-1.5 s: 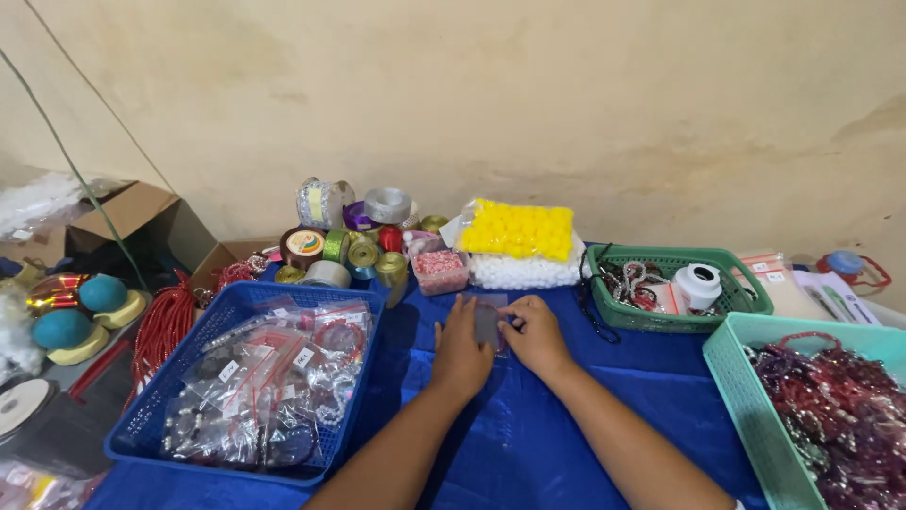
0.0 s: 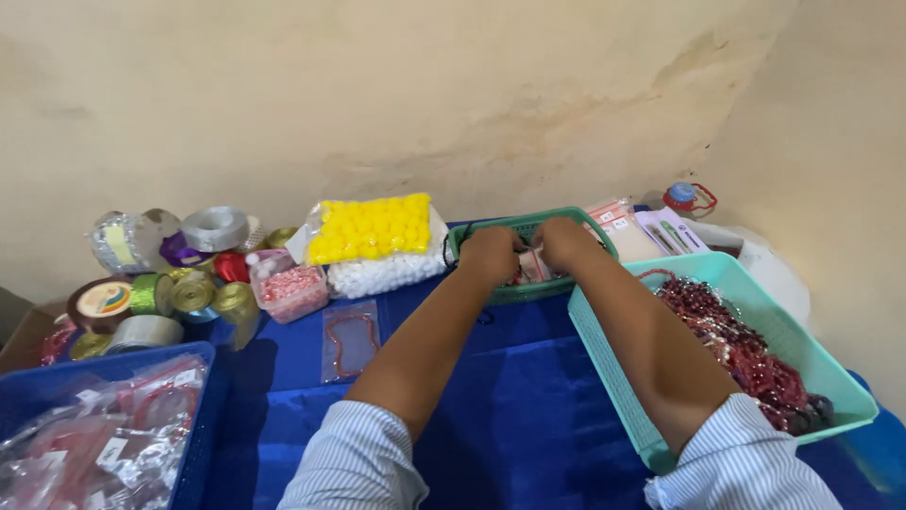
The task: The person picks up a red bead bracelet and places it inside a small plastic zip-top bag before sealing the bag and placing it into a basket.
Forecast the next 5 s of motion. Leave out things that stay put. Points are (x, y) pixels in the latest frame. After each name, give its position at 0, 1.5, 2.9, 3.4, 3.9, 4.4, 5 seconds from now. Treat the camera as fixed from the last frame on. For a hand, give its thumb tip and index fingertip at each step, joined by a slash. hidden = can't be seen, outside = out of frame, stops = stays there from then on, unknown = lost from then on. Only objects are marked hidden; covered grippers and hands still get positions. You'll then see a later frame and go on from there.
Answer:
small clear zip-top bag: hidden hidden (481, 274) (419, 346) (416, 371) stops
left hand: (512, 260)/(523, 250) (521, 256)/(518, 252) (469, 279)/(465, 274) (399, 375)/(395, 367) (408, 417)/(400, 409) (403, 412)/(400, 406) (417, 412)/(406, 408)
right hand: (549, 255)/(535, 245) (545, 255)/(542, 255) (479, 280)/(485, 274) (428, 373)/(421, 360) (423, 415)/(416, 403) stops

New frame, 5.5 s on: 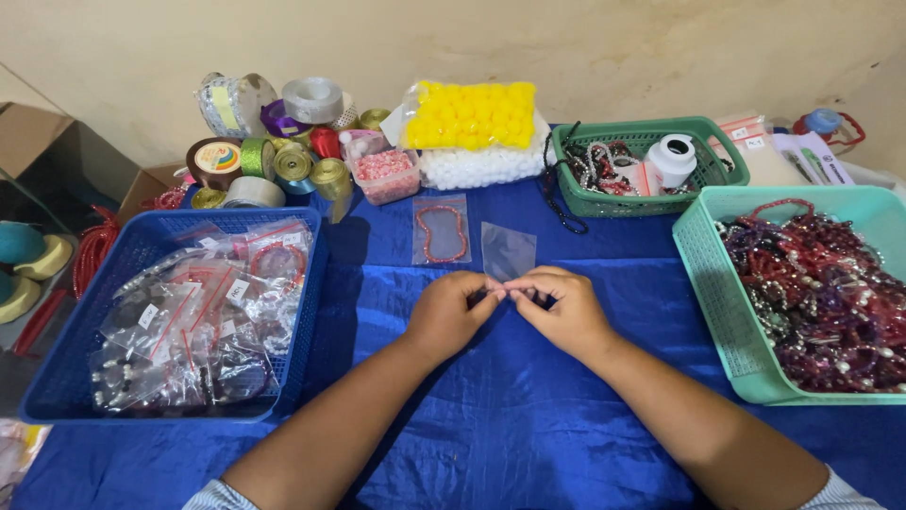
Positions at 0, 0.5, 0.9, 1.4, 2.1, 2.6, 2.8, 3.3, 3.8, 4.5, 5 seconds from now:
small clear zip-top bag: (507, 255) (507, 262) (511, 273) (510, 265) (500, 265) (494, 308) (494, 308) (488, 298) (488, 301) (497, 284) (497, 285)
left hand: (501, 296)/(497, 291) (502, 304)/(493, 300) (486, 286)/(481, 244) (490, 281)/(479, 258) (467, 260)/(461, 237) (494, 286)/(491, 274) (493, 284)/(490, 273) (485, 270)/(480, 270) (486, 272)/(481, 273) (514, 316)/(496, 258) (499, 307)/(497, 269)
right hand: (515, 296)/(508, 286) (520, 288)/(515, 278) (529, 289)/(519, 286) (542, 268)/(533, 263) (536, 272)/(526, 256) (519, 302)/(505, 283) (518, 303)/(502, 277) (514, 305)/(511, 296) (515, 304)/(510, 300) (527, 279)/(522, 272) (526, 280)/(522, 273)

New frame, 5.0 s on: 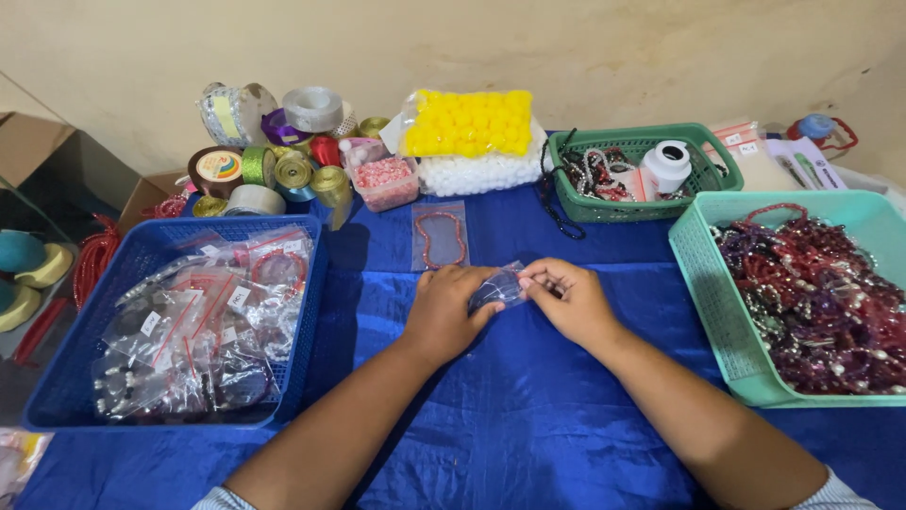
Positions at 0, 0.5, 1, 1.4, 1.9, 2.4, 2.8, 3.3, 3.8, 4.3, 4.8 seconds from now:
dark red bead bracelet with round charm: hidden hidden hidden hidden hidden (836, 271) (839, 248) (693, 254) (535, 284) (513, 304) (507, 300)
left hand: (500, 311)/(497, 273) (508, 320)/(498, 266) (595, 325)/(591, 304) (745, 284)/(746, 268) (837, 277)/(810, 265) (818, 262)/(811, 258) (806, 250)/(806, 242) (679, 248)/(675, 243) (518, 274)/(513, 268) (496, 298)/(489, 292) (483, 286)/(487, 256)
right hand: (526, 284)/(522, 278) (535, 278)/(540, 265) (606, 287)/(611, 259) (787, 258)/(788, 236) (853, 281)/(843, 264) (845, 283)/(847, 267) (844, 268)/(847, 239) (700, 266)/(700, 243) (550, 296)/(564, 271) (526, 309)/(524, 289) (527, 293)/(526, 281)

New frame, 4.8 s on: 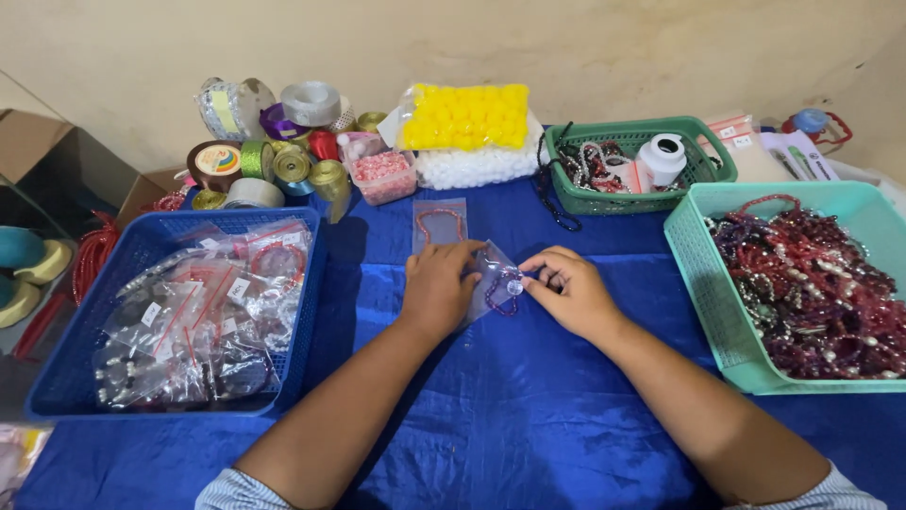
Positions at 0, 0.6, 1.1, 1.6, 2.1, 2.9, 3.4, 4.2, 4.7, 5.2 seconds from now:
small clear zip-top bag: (486, 276) (479, 272) (492, 275) (498, 278) (485, 272) (493, 280) (493, 283) (496, 294) (501, 319) (515, 308)
dark red bead bracelet with round charm: (504, 292) (518, 293) (519, 301) (519, 301) (516, 299) (523, 270) (507, 283) (509, 278) stops
left hand: (480, 278)/(483, 248) (460, 263)/(476, 242) (478, 262)/(491, 245) (506, 314)/(501, 242) (497, 297)/(482, 240) (507, 310)/(494, 250) (513, 308)/(496, 254) (523, 305)/(497, 246) (513, 292)/(508, 276) (507, 284)/(508, 265)
right hand: (524, 285)/(523, 272) (535, 287)/(531, 271) (523, 281)/(509, 271) (512, 298)/(513, 266) (519, 302)/(526, 280) (531, 278)/(521, 257) (519, 290)/(514, 264) (531, 276)/(535, 244) (536, 267)/(535, 239) (530, 272)/(521, 261)

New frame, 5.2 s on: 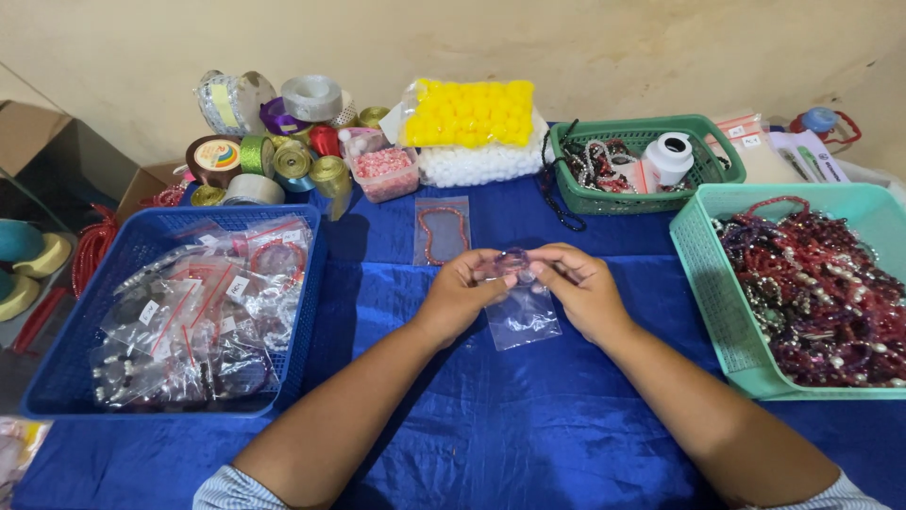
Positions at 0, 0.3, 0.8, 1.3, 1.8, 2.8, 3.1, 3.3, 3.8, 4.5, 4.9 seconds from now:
small clear zip-top bag: (520, 305) (514, 301) (516, 280) (508, 262) (522, 255) (509, 285) (508, 306) (509, 307) (508, 313) (508, 319) (521, 305)
dark red bead bracelet with round charm: (512, 269) (507, 291) (512, 290) (508, 291) (514, 283) (508, 311) (507, 334) (507, 337) (507, 342) (507, 347) (522, 335)
left hand: (511, 281)/(513, 262) (506, 271)/(509, 259) (512, 288)/(506, 256) (507, 282)/(500, 242) (507, 287)/(507, 265) (500, 272)/(499, 273) (507, 275)/(509, 272) (505, 275)/(505, 274) (512, 280)/(517, 274) (514, 285)/(517, 282) (500, 274)/(503, 271)
right hand: (535, 269)/(525, 258) (539, 266)/(527, 252) (534, 277)/(535, 257) (518, 300)/(519, 261) (526, 291)/(529, 254) (535, 273)/(528, 265) (536, 276)/(527, 272) (537, 273)/(529, 269) (535, 279)/(525, 274) (532, 284)/(527, 283) (543, 270)/(540, 265)

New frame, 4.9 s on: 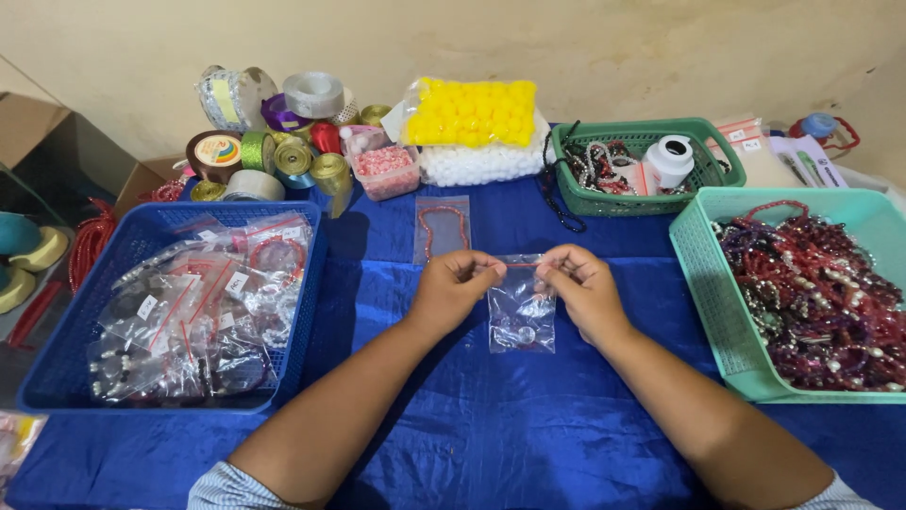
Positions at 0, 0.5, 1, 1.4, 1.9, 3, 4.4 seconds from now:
small clear zip-top bag: (521, 303) (530, 319) (523, 311) (520, 312) (513, 307) (513, 293) (490, 223)
dark red bead bracelet with round charm: (521, 333) (530, 345) (522, 339) (517, 339) (510, 333) (510, 320) (488, 251)
left hand: (500, 272)/(503, 269) (513, 282)/(517, 284) (505, 276)/(508, 274) (513, 280)/(516, 279) (508, 275)/(508, 273) (489, 256)/(496, 260) (471, 243)/(452, 209)
right hand: (543, 269)/(541, 264) (530, 284)/(526, 278) (536, 278)/(532, 274) (530, 281)/(525, 277) (536, 275)/(533, 271) (547, 258)/(537, 257) (516, 251)/(512, 225)

